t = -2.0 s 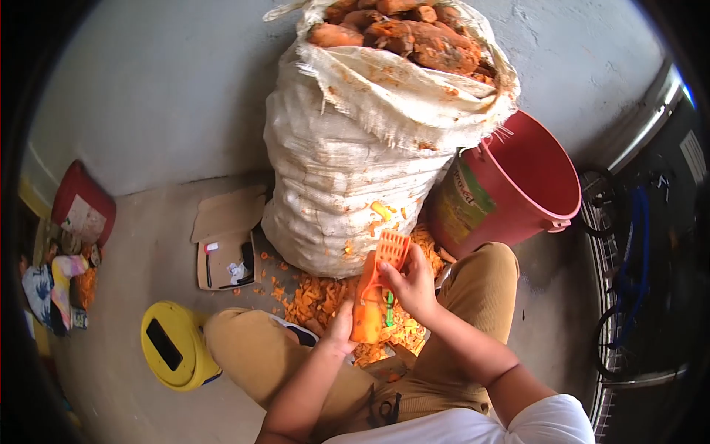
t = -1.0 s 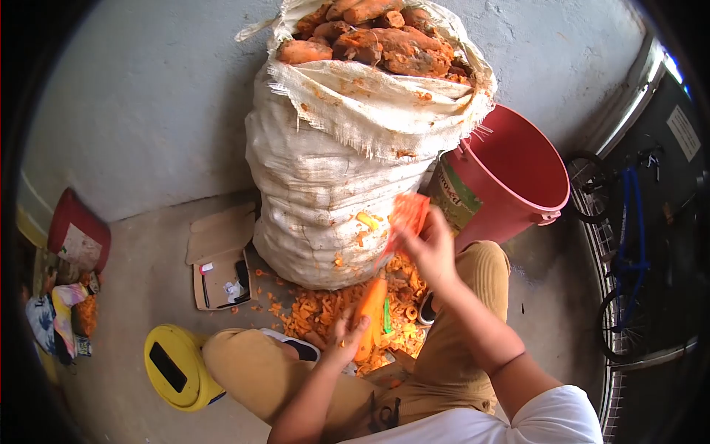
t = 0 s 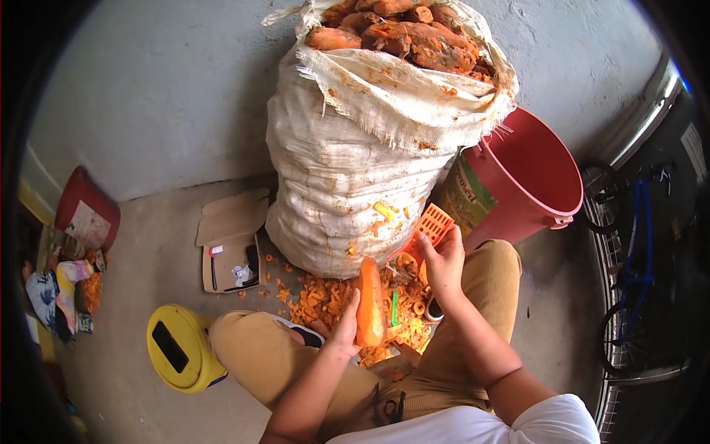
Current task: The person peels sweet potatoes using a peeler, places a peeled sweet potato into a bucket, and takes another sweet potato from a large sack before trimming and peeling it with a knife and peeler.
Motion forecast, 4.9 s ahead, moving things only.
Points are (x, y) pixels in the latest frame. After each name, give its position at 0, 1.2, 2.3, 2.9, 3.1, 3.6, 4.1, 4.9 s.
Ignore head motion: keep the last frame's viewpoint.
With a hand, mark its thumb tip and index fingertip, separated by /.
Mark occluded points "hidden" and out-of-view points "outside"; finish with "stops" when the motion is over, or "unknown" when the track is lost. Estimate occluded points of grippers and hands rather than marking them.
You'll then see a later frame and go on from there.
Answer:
orange plastic peeler with grater: (427, 233) (435, 222) (381, 285) (398, 243) (378, 270) (381, 270) (376, 288) (384, 284)
tapered orange sweet potato: (369, 303) (362, 302) (366, 302) (372, 309) (372, 315) (362, 298) (355, 287) (361, 288)
left hand: (353, 288)/(378, 291) (345, 288)/(369, 290) (353, 287)/(374, 285) (359, 294)/(380, 295) (359, 295)/(379, 295) (349, 285)/(372, 282) (349, 284)/(367, 278) (348, 282)/(374, 280)
right hand: (421, 233)/(433, 227) (428, 226)/(441, 215) (380, 289)/(386, 269) (395, 244)/(404, 225) (377, 271)/(389, 248) (379, 268)/(387, 251) (374, 290)/(381, 271) (381, 284)/(387, 266)

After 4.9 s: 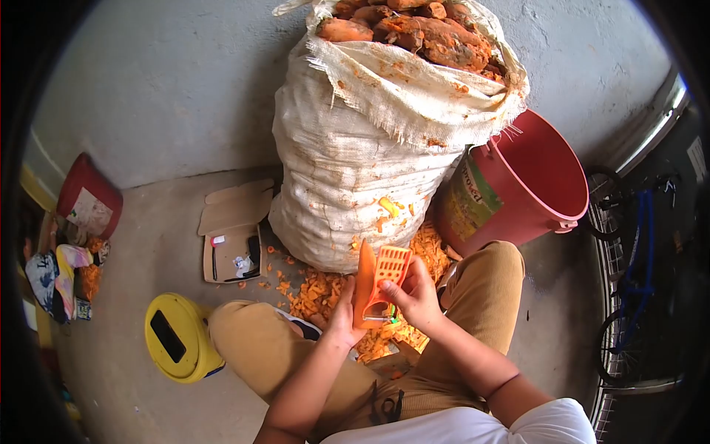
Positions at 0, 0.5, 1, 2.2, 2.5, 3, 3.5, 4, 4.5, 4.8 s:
orange plastic peeler with grater: (387, 281) (414, 252) (377, 290) (415, 241) (384, 270) (402, 235) (378, 283) (433, 237) (371, 283) (375, 279)
tapered orange sweet potato: (364, 284) (363, 288) (362, 281) (369, 291) (375, 302) (367, 289) (362, 280) (357, 286) (357, 280) (359, 277)
left hand: (350, 278)/(377, 276) (346, 281)/(373, 283) (358, 279)/(381, 277) (354, 282)/(379, 285) (358, 285)/(384, 289) (349, 279)/(376, 279) (350, 274)/(377, 270) (337, 279)/(367, 276) (347, 272)/(374, 270) (345, 270)/(374, 269)
right hand: (384, 281)/(391, 262) (413, 254)/(423, 239) (376, 292)/(386, 268) (414, 241)/(424, 226) (384, 271)/(394, 248) (400, 234)/(409, 220) (376, 283)/(382, 262) (435, 231)/(441, 229) (368, 282)/(374, 263) (372, 276)/(381, 256)

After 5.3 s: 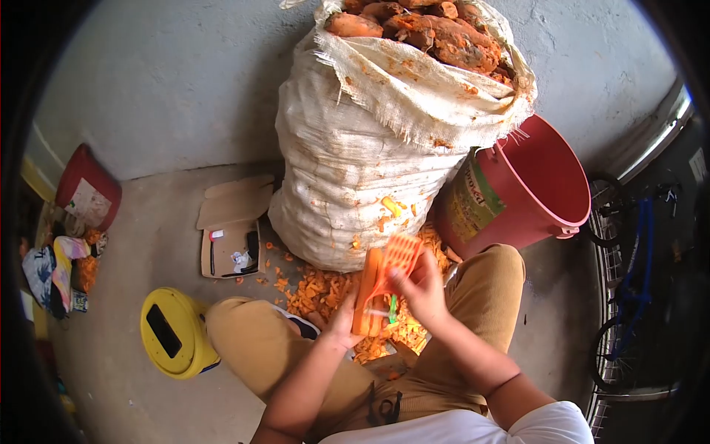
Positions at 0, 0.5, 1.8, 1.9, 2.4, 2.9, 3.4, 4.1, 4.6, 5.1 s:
orange plastic peeler with grater: (394, 269) (453, 214) (451, 216) (457, 217) (382, 292) (384, 289) (388, 284) (388, 282) (384, 284) (380, 283)
tapered orange sweet potato: (368, 294) (377, 303) (385, 307) (381, 303) (368, 289) (373, 289) (373, 283) (370, 292) (372, 290) (373, 298)
left hand: (355, 283)/(384, 289) (361, 292)/(392, 303) (354, 290)/(401, 306) (353, 287)/(398, 300) (357, 282)/(383, 283) (363, 285)/(385, 287) (355, 274)/(381, 278) (359, 284)/(388, 287) (359, 280)/(384, 282) (353, 282)/(382, 287)
right hand: (393, 266)/(403, 247) (447, 216)/(459, 209) (447, 215)/(457, 210) (454, 218)/(462, 212) (377, 297)/(389, 276) (380, 291)/(393, 271) (385, 280)/(397, 265) (384, 281)/(392, 263) (381, 284)/(394, 264) (381, 276)/(393, 246)

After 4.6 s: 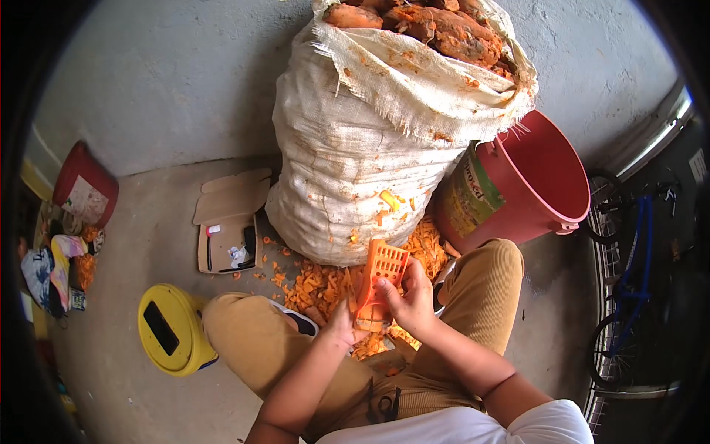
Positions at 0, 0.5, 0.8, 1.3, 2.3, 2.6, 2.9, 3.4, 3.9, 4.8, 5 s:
orange plastic peeler with grater: (383, 280) (379, 278) (385, 276) (466, 218) (370, 266) (392, 242) (382, 263) (374, 253) (376, 249) (388, 276) (410, 251)
tapered orange sweet potato: (371, 285) (372, 294) (371, 285) (379, 297) (364, 296) (372, 292) (372, 296) (373, 286) (372, 283) (368, 273) (366, 272)
left hand: (357, 275)/(383, 277) (351, 278)/(381, 282) (353, 277)/(382, 282) (361, 286)/(392, 298) (351, 276)/(381, 282) (354, 283)/(384, 293) (354, 281)/(385, 289) (357, 275)/(381, 276) (365, 283)/(383, 286) (382, 304)/(381, 291) (378, 310)/(375, 289)
right hand: (380, 279)/(393, 259) (380, 271)/(392, 241) (383, 268)/(392, 243) (468, 208)/(472, 207) (370, 252)/(383, 243) (398, 222)/(406, 222) (387, 248)/(394, 241) (375, 234)/(388, 236) (377, 231)/(386, 225) (380, 260)/(377, 253) (407, 239)/(408, 234)

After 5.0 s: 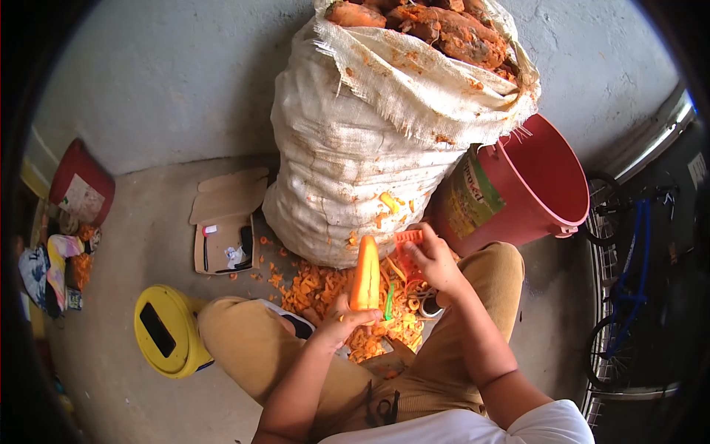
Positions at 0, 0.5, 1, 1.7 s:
orange plastic peeler with grater: (410, 255) (411, 244) (390, 248) (391, 270)
left hand: (378, 315)/(375, 293) (383, 323)/(383, 296) (382, 319)/(385, 305) (377, 313)/(374, 291)
right hand: (407, 243)/(409, 238) (411, 233)/(421, 221) (393, 236)/(410, 225) (387, 262)/(387, 255)

